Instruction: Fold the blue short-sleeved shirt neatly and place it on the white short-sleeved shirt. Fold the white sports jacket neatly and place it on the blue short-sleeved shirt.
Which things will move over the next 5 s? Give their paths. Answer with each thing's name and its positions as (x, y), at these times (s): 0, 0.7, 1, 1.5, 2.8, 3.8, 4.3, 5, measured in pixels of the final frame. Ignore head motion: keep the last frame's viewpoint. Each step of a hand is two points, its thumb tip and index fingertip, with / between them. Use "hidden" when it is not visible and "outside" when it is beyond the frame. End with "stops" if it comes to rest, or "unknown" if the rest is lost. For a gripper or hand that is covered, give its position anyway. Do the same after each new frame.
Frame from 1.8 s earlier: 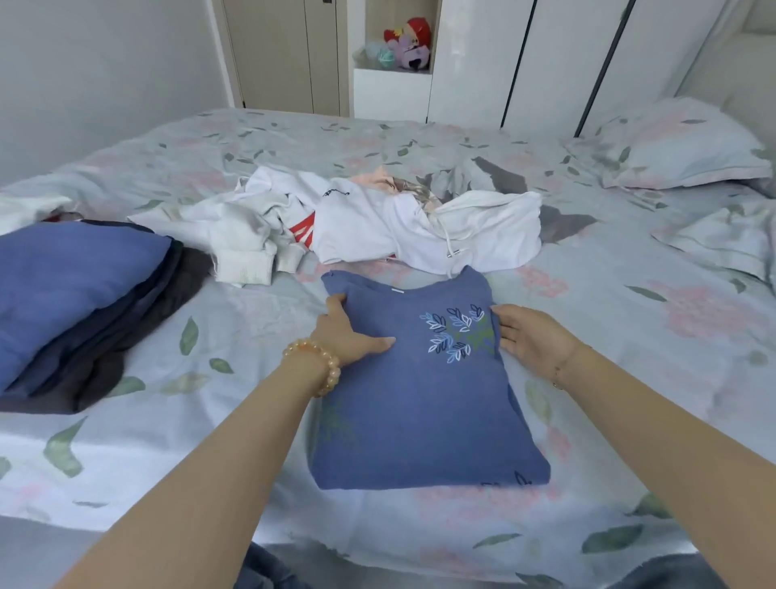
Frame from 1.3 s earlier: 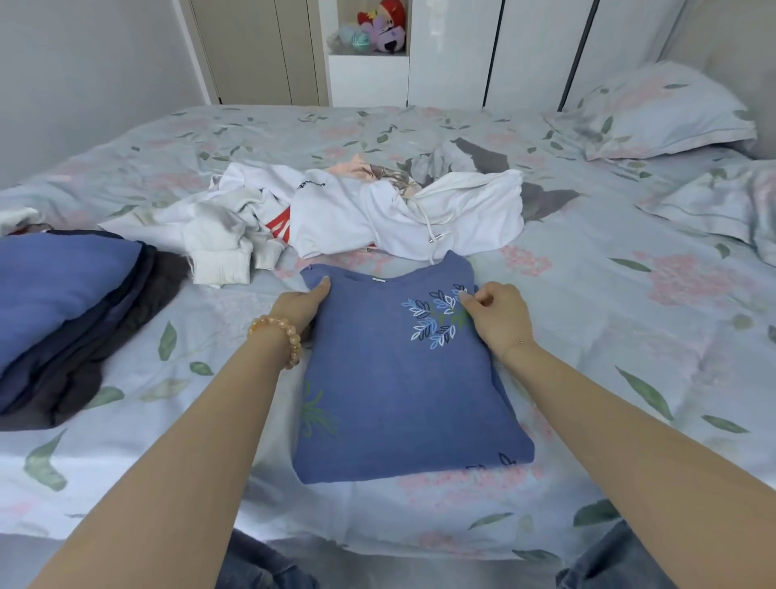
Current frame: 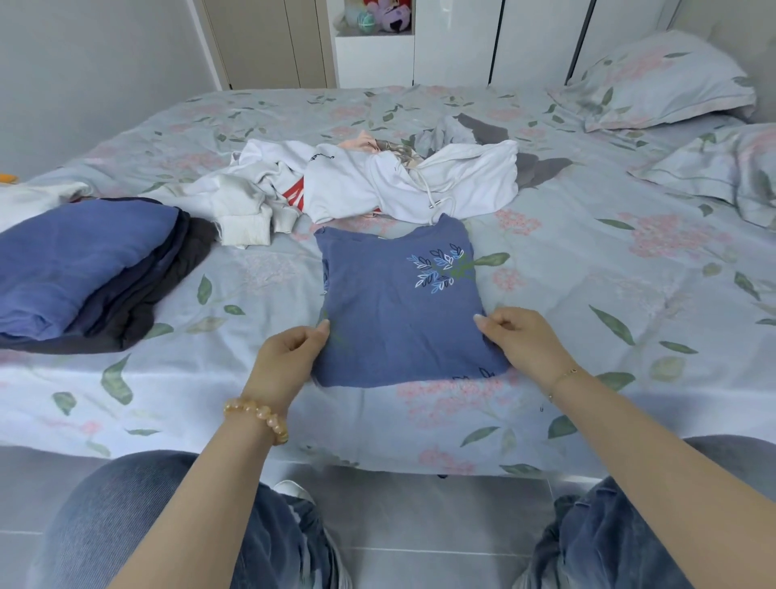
blue short-sleeved shirt with leaf embroidery: (403, 308) (406, 312) (407, 310) (371, 270) outside outside outside outside
left hand: (326, 317)/(322, 354) (326, 316)/(316, 319) (348, 254)/(359, 271) (292, 202)/(305, 198) outside outside outside (386, 237)/(377, 188)
right hand: (476, 317)/(491, 342) (488, 280)/(489, 304) (437, 244)/(431, 258) (413, 202)/(400, 207) (7, 222)/(9, 211) outside (84, 221)/(97, 179) (445, 236)/(453, 190)

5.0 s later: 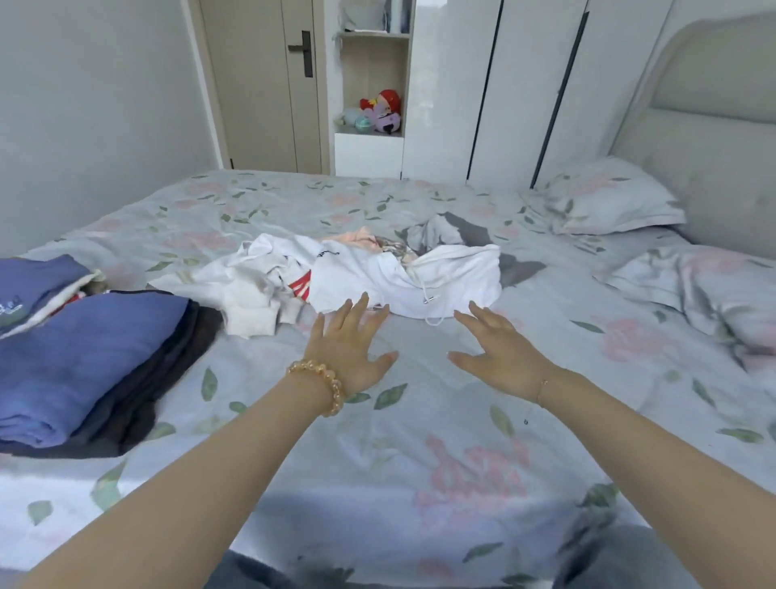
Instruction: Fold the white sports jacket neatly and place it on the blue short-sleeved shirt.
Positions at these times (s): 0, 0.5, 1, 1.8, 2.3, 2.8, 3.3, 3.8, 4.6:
white hooded sports jacket with red stripes: (352, 277) (352, 277) (355, 276) (394, 320) (399, 339) (418, 367) (429, 394) (439, 381) (579, 135)
left hand: (395, 349)/(387, 302) (419, 353)/(402, 322) (396, 309)/(389, 295) (488, 372)/(490, 372) (457, 370)/(452, 373) (526, 422)/(503, 424) (491, 345)/(463, 329) (510, 295)/(504, 307) outside
right hand: (449, 353)/(455, 308) (443, 362)/(455, 335) (442, 346)/(454, 324) (507, 332)/(495, 343) (577, 337)/(568, 338) (556, 356)/(544, 360) (560, 361)/(555, 368) (586, 351)/(545, 352) outside

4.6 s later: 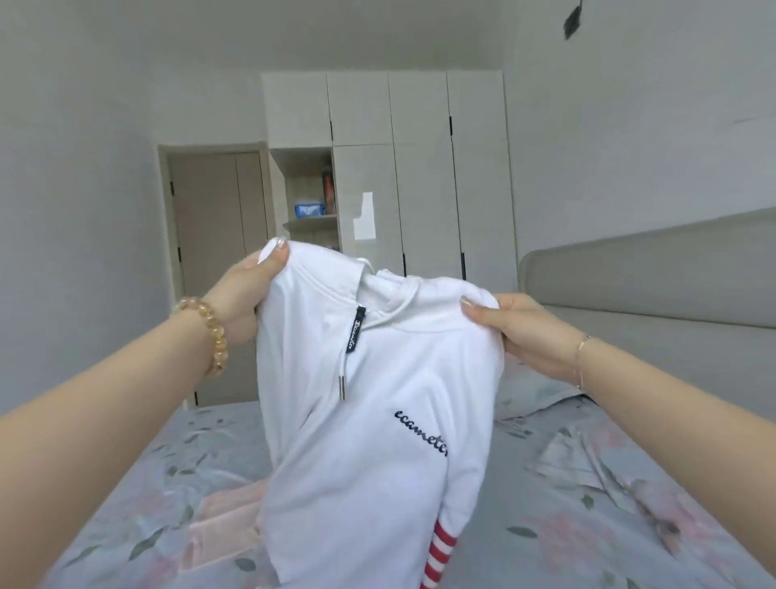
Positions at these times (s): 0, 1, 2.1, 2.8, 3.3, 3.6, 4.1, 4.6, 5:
white hooded sports jacket with red stripes: (370, 437) (502, 416) (527, 544) outside outside outside outside outside outside
left hand: (290, 239)/(301, 248) (406, 248)/(403, 261) (373, 411)/(372, 416) outside/(273, 571) outside outside outside outside outside
right hand: (460, 306)/(452, 317) (622, 227)/(618, 240) (485, 462)/(507, 486) outside outside outside outside outside outside

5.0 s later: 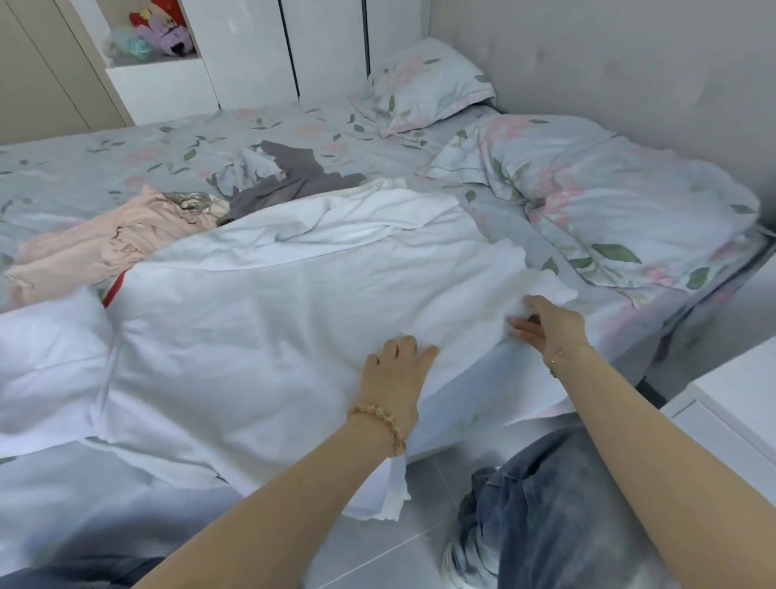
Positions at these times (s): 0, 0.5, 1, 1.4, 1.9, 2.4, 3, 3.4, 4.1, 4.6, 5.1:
white hooded sports jacket with red stripes: (285, 316) (297, 325) (297, 328) (284, 296) (285, 281) (272, 296) (229, 310) (205, 296) (199, 297) (232, 306) (235, 302)
left hand: (400, 391)/(430, 338) (406, 405)/(429, 389) (378, 423)/(412, 387) (349, 317)/(340, 315) (334, 299)/(335, 278) (402, 312)/(397, 285) (201, 394)/(217, 384) (153, 357)/(203, 375) (108, 352)/(107, 382) (113, 401)/(112, 408) (221, 365)/(219, 336)
right hand: (525, 300)/(529, 305) (567, 327)/(570, 331) (575, 301)/(567, 310) (524, 225)/(512, 232) (453, 266)/(449, 255) (436, 282)/(435, 264) (323, 385)/(340, 388) (239, 211)/(248, 222) (351, 319)/(347, 308) (381, 340)/(390, 349) (346, 367)/(355, 353)

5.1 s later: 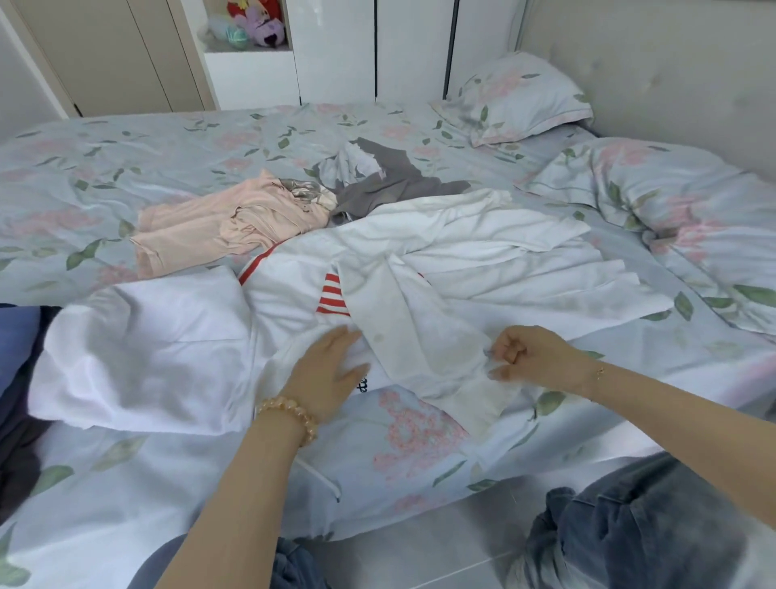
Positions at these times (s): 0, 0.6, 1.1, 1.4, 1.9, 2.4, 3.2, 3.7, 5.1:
white hooded sports jacket with red stripes: (382, 298) (395, 291) (389, 296) (394, 295) (393, 299) (401, 298) (395, 295) (420, 309) (402, 314)
left hand: (367, 360)/(357, 330) (369, 362)/(352, 325) (336, 311)/(322, 317) (384, 290)/(411, 320) (419, 333)/(430, 334) (416, 310)/(398, 301) (369, 382)/(392, 317) (370, 397)/(404, 345) (133, 433)/(83, 448)
right hand: (490, 379)/(499, 366) (554, 131)/(544, 145) (560, 84)/(549, 75) (631, 223)/(628, 233) (634, 272)/(632, 266) (590, 278)/(585, 279) (592, 320)/(570, 273) (655, 322)/(621, 288) (311, 450)/(273, 420)

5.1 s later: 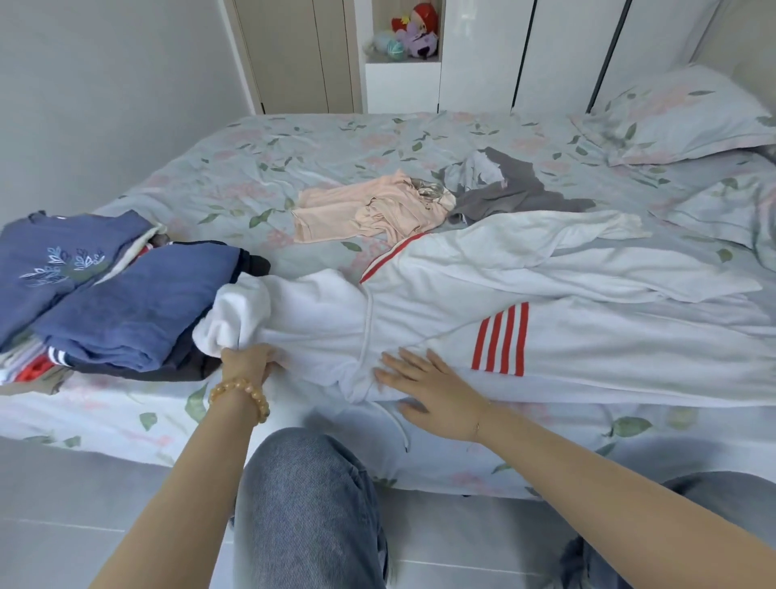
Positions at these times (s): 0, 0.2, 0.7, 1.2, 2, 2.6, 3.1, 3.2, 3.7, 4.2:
white hooded sports jacket with red stripes: (497, 310) (509, 308) (507, 308) (526, 295) (529, 303) (538, 288) (521, 298) (523, 296) (537, 303) (529, 305)
left hand: (284, 345)/(250, 349) (328, 319)/(271, 308) (528, 277)/(539, 263) (536, 229)/(519, 224) (534, 286)/(532, 276) (531, 189)/(515, 198) (520, 235)/(506, 226) (520, 230)/(508, 221) (521, 310)/(540, 306) (609, 322)/(607, 295)
right hand: (399, 397)/(376, 365) (435, 380)/(414, 345) (675, 299)/(640, 272) (682, 225)/(689, 230) (693, 270)/(722, 281) (703, 192)/(705, 193) (651, 245)/(632, 227) (658, 234)/(648, 228) outside/(767, 327) (661, 303)/(645, 282)

